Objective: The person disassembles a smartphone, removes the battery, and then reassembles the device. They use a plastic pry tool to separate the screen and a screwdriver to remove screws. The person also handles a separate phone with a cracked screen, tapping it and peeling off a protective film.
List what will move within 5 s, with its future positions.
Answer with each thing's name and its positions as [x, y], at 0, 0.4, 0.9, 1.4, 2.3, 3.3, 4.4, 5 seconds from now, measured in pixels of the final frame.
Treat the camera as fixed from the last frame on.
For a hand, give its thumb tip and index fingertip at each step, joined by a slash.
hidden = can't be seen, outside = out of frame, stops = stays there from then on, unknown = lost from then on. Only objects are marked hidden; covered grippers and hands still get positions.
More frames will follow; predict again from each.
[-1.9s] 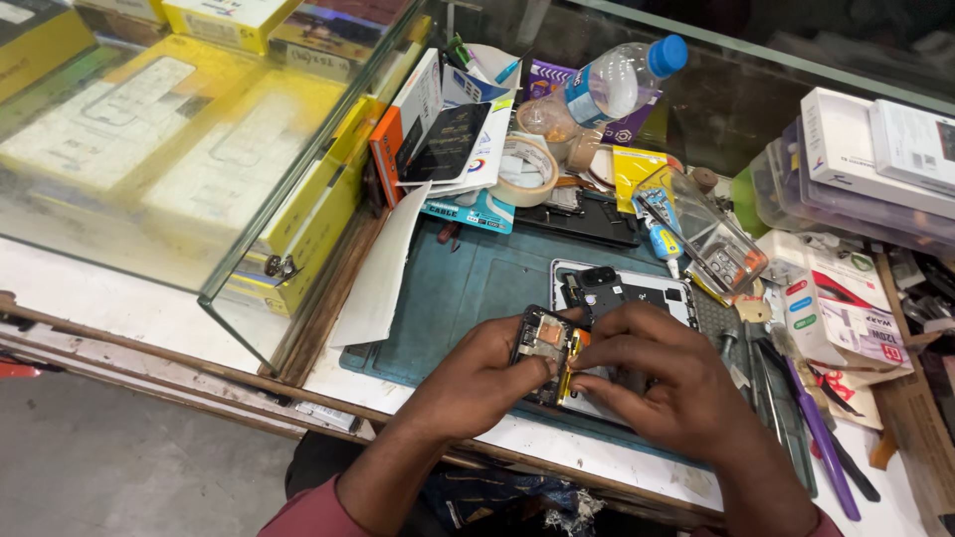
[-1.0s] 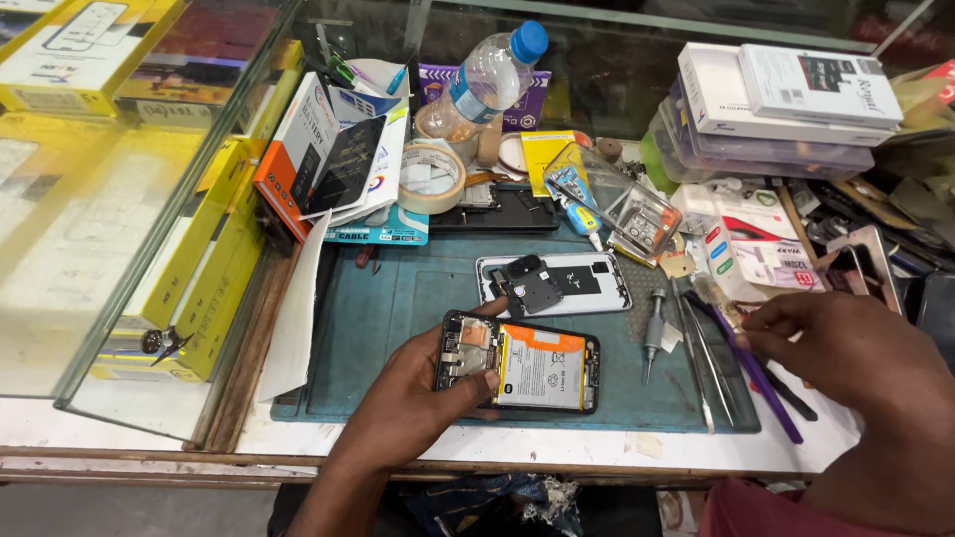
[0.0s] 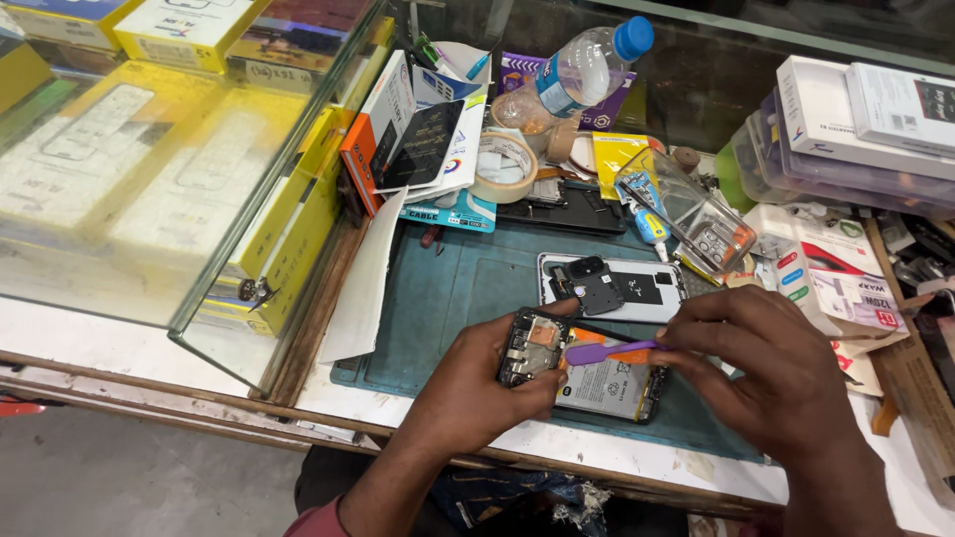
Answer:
purple toothbrush: [642, 349] [644, 343] [640, 349] [631, 355] [658, 344] [634, 356] [847, 345] [832, 365]
right hand: [662, 361]/[668, 335] [663, 359]/[668, 354] [661, 359]/[663, 353] [659, 366]/[665, 361] [674, 369]/[679, 353] [658, 380]/[656, 362] [825, 353]/[846, 346] [616, 382]/[615, 328]

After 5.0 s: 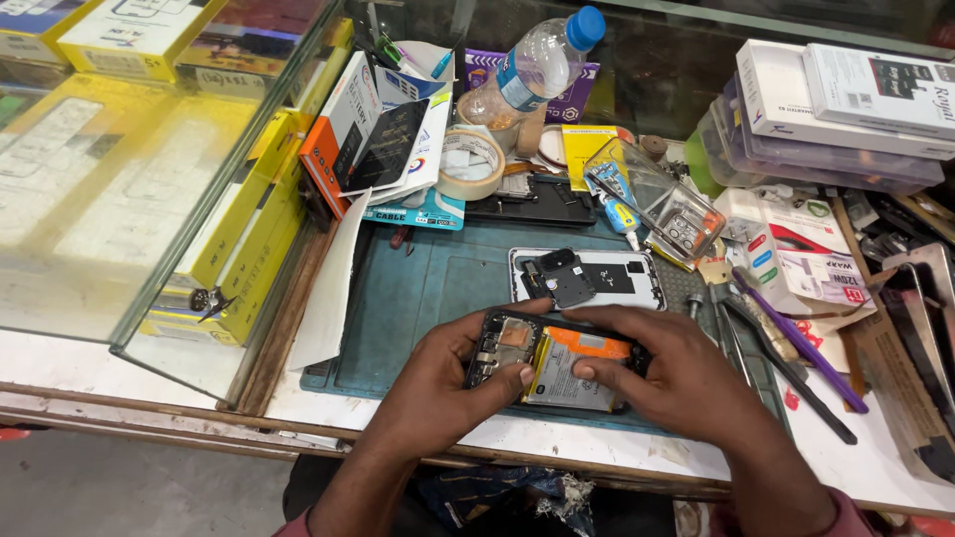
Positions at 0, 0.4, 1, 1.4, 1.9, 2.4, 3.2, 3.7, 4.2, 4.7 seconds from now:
opened black smartphone: [558, 361] [561, 353] [558, 355] [559, 353] [559, 355] [557, 365] [558, 367] [564, 332] [590, 353] [598, 365]
left hand: [528, 375]/[547, 309] [521, 362]/[530, 326] [519, 356]/[523, 332] [518, 351]/[517, 340] [528, 326]/[527, 331] [523, 335]/[529, 329] [523, 335]/[527, 315] [559, 350]/[563, 328] [578, 375]/[572, 349] [586, 388]/[577, 334]
right hand: [583, 370]/[580, 317] [597, 363]/[589, 318] [595, 364]/[590, 315] [591, 366]/[589, 317] [587, 365]/[591, 325] [578, 369]/[580, 326] [584, 366]/[584, 335] [604, 327]/[598, 306] [616, 323]/[611, 300] [618, 332]/[606, 320]

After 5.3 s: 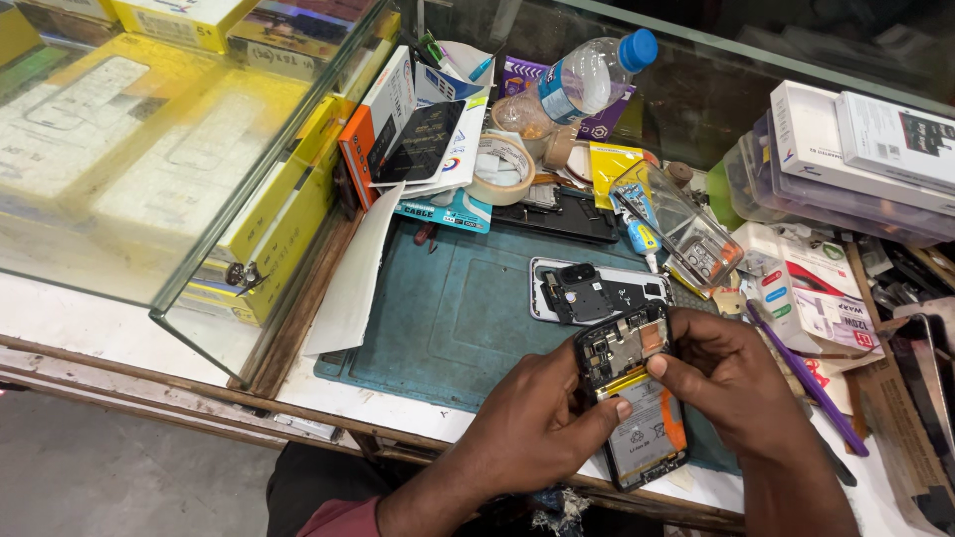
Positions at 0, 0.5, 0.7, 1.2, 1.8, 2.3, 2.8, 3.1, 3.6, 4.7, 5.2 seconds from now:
opened black smartphone: [631, 397] [628, 398] [626, 395] [624, 395] [623, 394] [614, 384] [593, 359] [585, 389] [582, 394] [569, 380] [550, 373]
left hand: [624, 407]/[617, 357] [616, 399]/[617, 350] [615, 398]/[615, 350] [615, 405]/[616, 348] [606, 408]/[602, 352] [604, 389]/[603, 337] [571, 384]/[510, 251] [576, 446]/[539, 358] [573, 462]/[529, 376] [573, 350]/[523, 355] [546, 325]/[504, 349]
right hand: [653, 366]/[645, 353] [649, 368]/[640, 349] [651, 362]/[638, 345] [649, 361]/[637, 346] [642, 359]/[629, 341] [627, 353]/[622, 315] [607, 432]/[608, 349] [610, 457]/[599, 378] [606, 466]/[596, 386] [587, 435]/[573, 371] [584, 414]/[566, 371]

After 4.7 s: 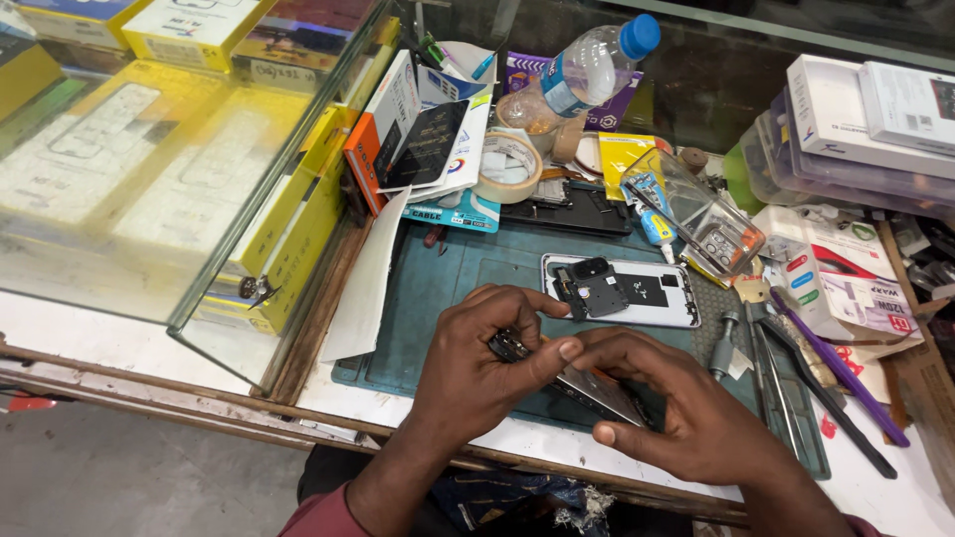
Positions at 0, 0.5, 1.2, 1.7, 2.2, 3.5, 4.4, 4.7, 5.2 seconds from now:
opened black smartphone: [575, 377] [555, 371] [543, 369] [552, 372] [549, 366] [543, 364] stops
left hand: [575, 348]/[527, 354] [548, 323]/[508, 349] [521, 321]/[499, 336] [532, 320]/[502, 343] [527, 313]/[501, 337] [535, 313]/[511, 346] stops
right hand: [597, 432]/[580, 368] [592, 411]/[573, 368] [564, 379]/[562, 360] [577, 378]/[579, 359] [578, 379]/[584, 357] [560, 371]/[566, 364] [559, 380]/[568, 375] stops

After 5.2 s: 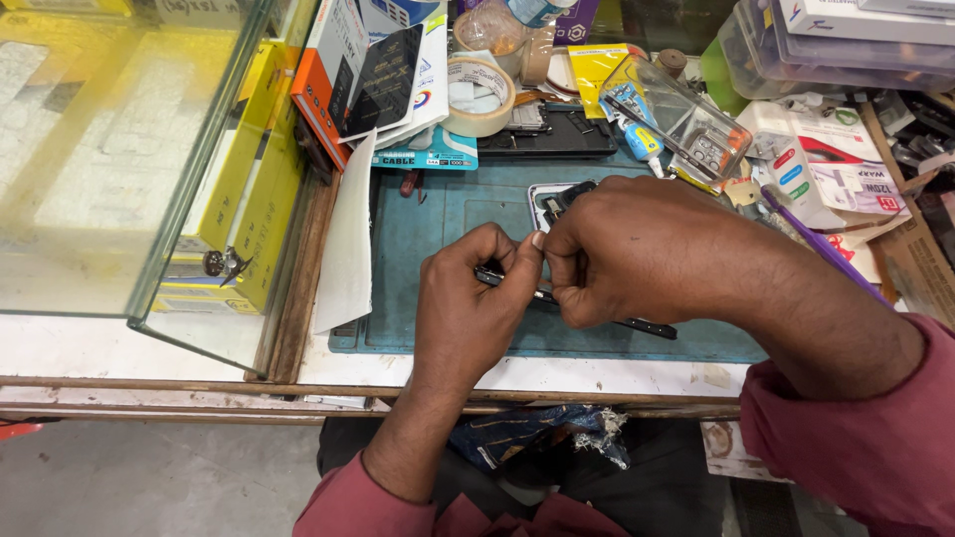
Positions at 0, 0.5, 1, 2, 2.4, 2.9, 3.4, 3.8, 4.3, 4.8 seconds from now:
opened black smartphone: [549, 297] [548, 297] [549, 299] [568, 279] [564, 272] [574, 255] [573, 238] [569, 238] [591, 217] [686, 155]
left hand: [537, 242]/[515, 281] [537, 241]/[515, 282] [536, 241]/[516, 282] [538, 206]/[518, 265] [491, 194]/[533, 238] [509, 279]/[436, 196] [542, 283]/[508, 248] [540, 281]/[515, 254] [559, 276]/[540, 233] [617, 118]/[610, 117]
right hand: [577, 306]/[585, 299] [575, 307]/[587, 303] [575, 305]/[587, 300] [591, 293]/[605, 274] [607, 272]/[601, 274] [615, 262]/[601, 265] [609, 265]/[588, 247] [607, 266]/[587, 246] [625, 249]/[610, 227] [686, 200]/[679, 168]

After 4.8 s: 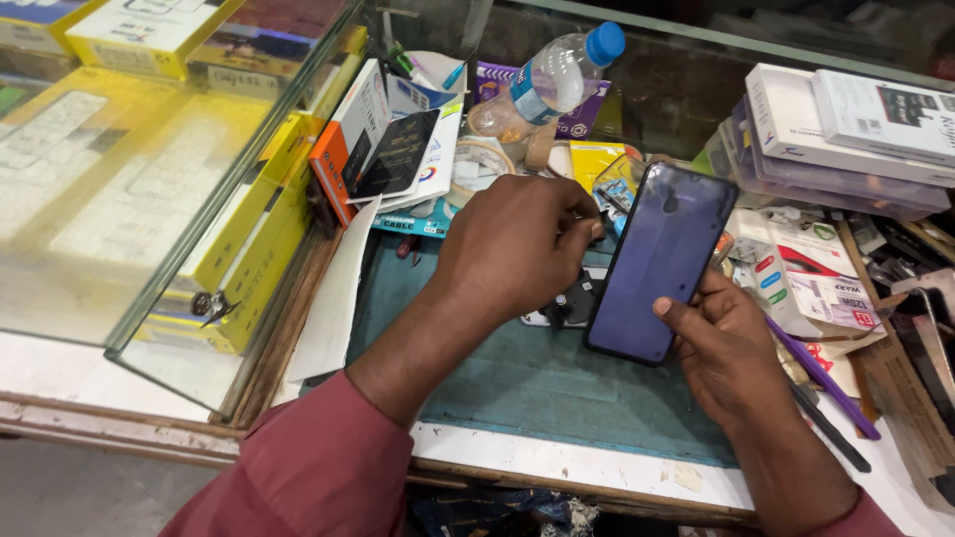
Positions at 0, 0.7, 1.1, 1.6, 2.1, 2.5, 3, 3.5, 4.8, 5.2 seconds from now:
opened black smartphone: [660, 264] [626, 283] [618, 304] [618, 307] [618, 309] [620, 309] [621, 310] [623, 312] [625, 315] [630, 317]
left hand: [590, 233]/[585, 230] [592, 297]/[569, 297] [585, 323]/[550, 320] [592, 337]/[569, 320] [589, 340]/[558, 326] [590, 343]/[577, 328] [592, 342]/[592, 327] [591, 334]/[611, 313] [574, 339]/[600, 330] [578, 340]/[607, 330]
right hand: [659, 304]/[654, 274] [627, 322]/[621, 289] [620, 342]/[607, 311] [618, 344]/[615, 315] [623, 348]/[615, 320] [626, 349]/[614, 325] [654, 339]/[644, 333] [651, 340]/[638, 327] [690, 330]/[721, 235] [674, 351]/[668, 295]

